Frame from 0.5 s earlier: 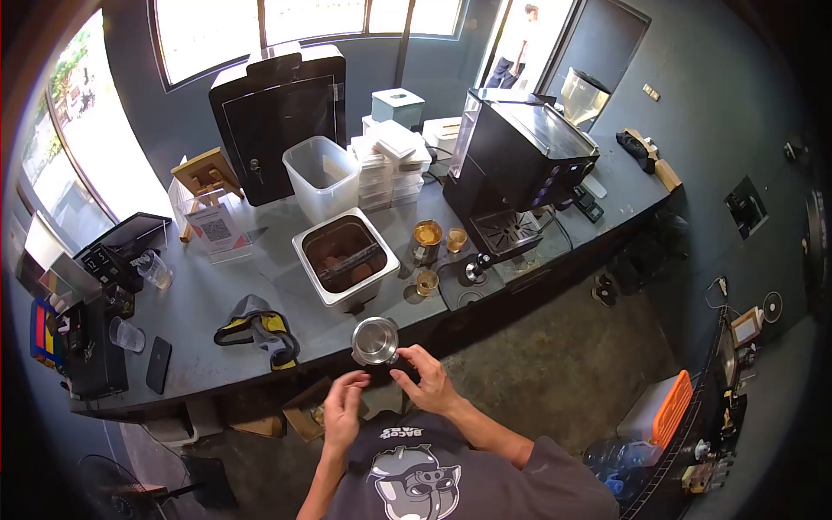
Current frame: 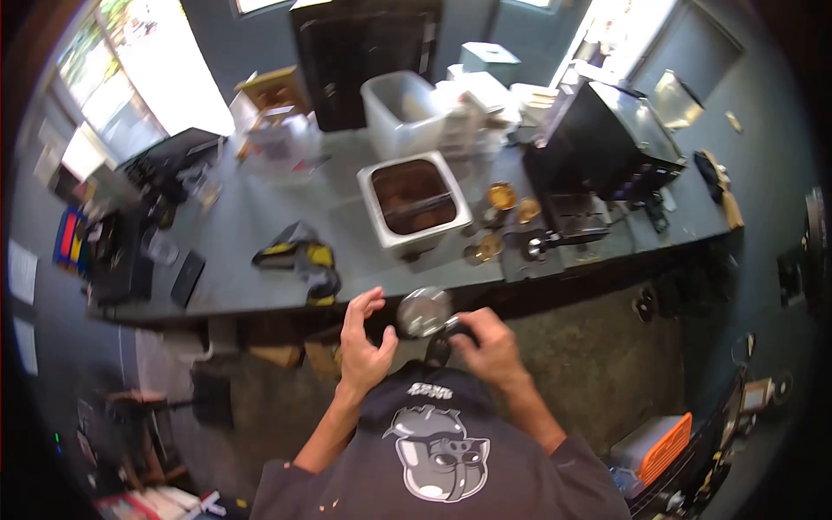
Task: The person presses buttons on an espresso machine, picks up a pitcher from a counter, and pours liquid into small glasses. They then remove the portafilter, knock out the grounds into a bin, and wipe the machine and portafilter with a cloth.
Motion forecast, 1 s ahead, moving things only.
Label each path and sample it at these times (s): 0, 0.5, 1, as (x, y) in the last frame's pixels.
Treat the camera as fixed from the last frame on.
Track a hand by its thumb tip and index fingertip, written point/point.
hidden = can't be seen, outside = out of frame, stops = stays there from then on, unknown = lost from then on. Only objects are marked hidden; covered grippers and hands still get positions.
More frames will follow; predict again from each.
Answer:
steel portafilter with black handle: (428, 320) (482, 318) (535, 314)
left hand: (390, 329)/(378, 291) (337, 364)/(335, 356) (193, 292)/(184, 288)
right hand: (455, 337)/(461, 319) (778, 164)/(773, 176) (539, 344)/(535, 337)

